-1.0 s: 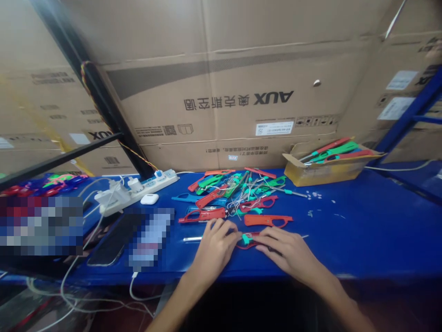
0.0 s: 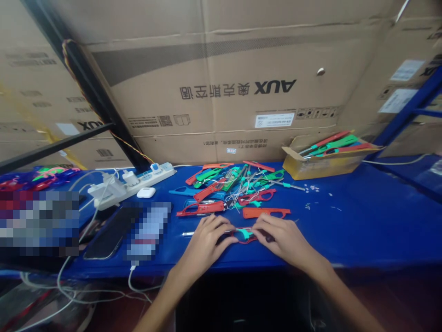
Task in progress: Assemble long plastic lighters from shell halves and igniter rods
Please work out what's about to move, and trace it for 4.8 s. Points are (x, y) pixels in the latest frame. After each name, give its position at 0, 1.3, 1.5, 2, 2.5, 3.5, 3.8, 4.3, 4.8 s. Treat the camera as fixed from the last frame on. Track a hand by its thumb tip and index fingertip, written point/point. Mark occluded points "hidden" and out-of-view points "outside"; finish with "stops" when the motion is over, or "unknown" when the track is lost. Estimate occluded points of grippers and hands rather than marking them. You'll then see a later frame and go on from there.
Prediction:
left hand: (237, 240)/(236, 233) (238, 238)/(236, 234) (238, 238)/(235, 234) (237, 239)/(239, 232) (236, 239)/(238, 230) (241, 245)/(240, 224) (233, 199)/(236, 193) (233, 180)/(229, 181) (228, 173)/(230, 173)
right hand: (254, 230)/(255, 235) (251, 235)/(245, 232) (251, 236)/(245, 233) (251, 236)/(244, 232) (252, 236)/(245, 233) (251, 236)/(246, 233) (264, 206)/(261, 206) (295, 174)/(296, 179) (300, 185)/(308, 186)

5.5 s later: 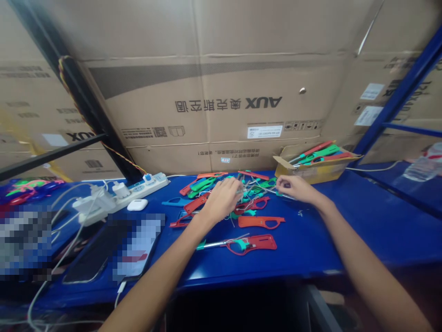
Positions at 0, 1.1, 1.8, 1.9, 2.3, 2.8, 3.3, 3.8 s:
left hand: (241, 193)/(241, 190) (247, 198)/(247, 199) (247, 197)/(248, 196) (247, 197)/(248, 195) (248, 197)/(248, 195) (248, 197)/(247, 197) (248, 198)/(248, 197) (248, 194)/(249, 189)
right hand: (275, 189)/(278, 191) (257, 195)/(256, 196) (256, 194)/(255, 195) (256, 193)/(255, 195) (256, 193)/(254, 195) (256, 193)/(254, 194) (257, 191)/(253, 192) (256, 188)/(251, 188)

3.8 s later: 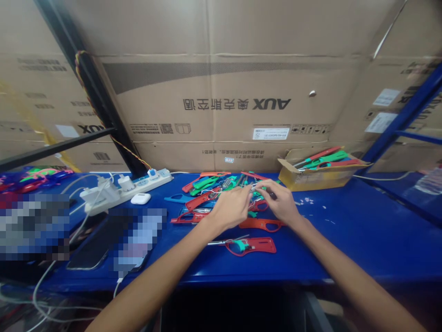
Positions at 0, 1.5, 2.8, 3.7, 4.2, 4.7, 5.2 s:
small clear lighter fuel tank: (252, 189) (252, 188) (260, 242) stops
left hand: (250, 195)/(252, 191) (252, 193)/(253, 188) (244, 239)/(247, 240) (243, 239)/(245, 244) stops
right hand: (259, 190)/(254, 190) (255, 197)/(252, 192) (266, 247)/(259, 241) stops

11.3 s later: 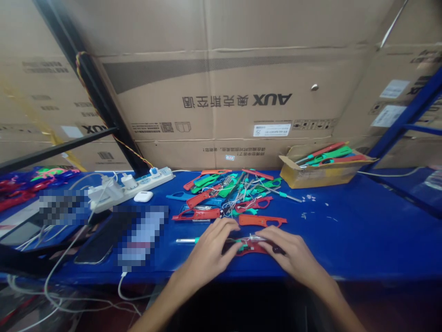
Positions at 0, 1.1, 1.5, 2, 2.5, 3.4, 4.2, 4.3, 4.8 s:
red lighter shell half: (254, 204) (254, 204) (254, 204) (254, 204) (254, 204) (254, 204) (254, 204) (253, 205) (263, 197)
left hand: (240, 243)/(242, 232) (234, 252)/(232, 242) (235, 252)/(231, 243) (234, 250)/(231, 241) (235, 247)/(235, 239) (229, 236)/(230, 238) stops
right hand: (264, 244)/(256, 236) (262, 242)/(255, 238) (262, 242)/(255, 238) (261, 243)/(252, 238) (261, 241)/(254, 236) (268, 233)/(262, 232) (270, 208)/(261, 205) (266, 205)/(261, 204) (274, 189)/(271, 193)

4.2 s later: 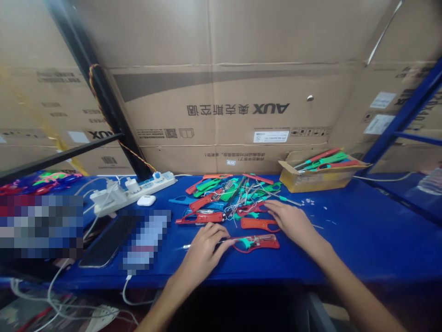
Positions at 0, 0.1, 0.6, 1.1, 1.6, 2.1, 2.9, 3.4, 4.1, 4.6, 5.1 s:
red lighter shell half: (254, 208) (255, 209) (265, 200) (226, 232) (231, 235) (262, 239) (257, 241) (255, 239) (256, 239) (273, 215) (279, 217)
left hand: (234, 241)/(234, 242) (234, 241)/(234, 242) (232, 239)/(233, 240) (237, 254)/(236, 230) (227, 246)/(236, 229) (228, 242)/(236, 228) (234, 245)/(235, 237) (230, 240)/(233, 237) (230, 237)/(233, 234) (221, 229)/(221, 220) (224, 231)/(221, 224)
right hand: (271, 211)/(263, 209) (268, 209)/(262, 209) (275, 193)/(272, 197) (242, 238)/(239, 241) (251, 244)/(252, 220) (275, 244)/(271, 224) (269, 245)/(263, 233) (269, 246)/(263, 235) (269, 243)/(263, 233) (281, 223)/(281, 216) (284, 219)/(286, 213)

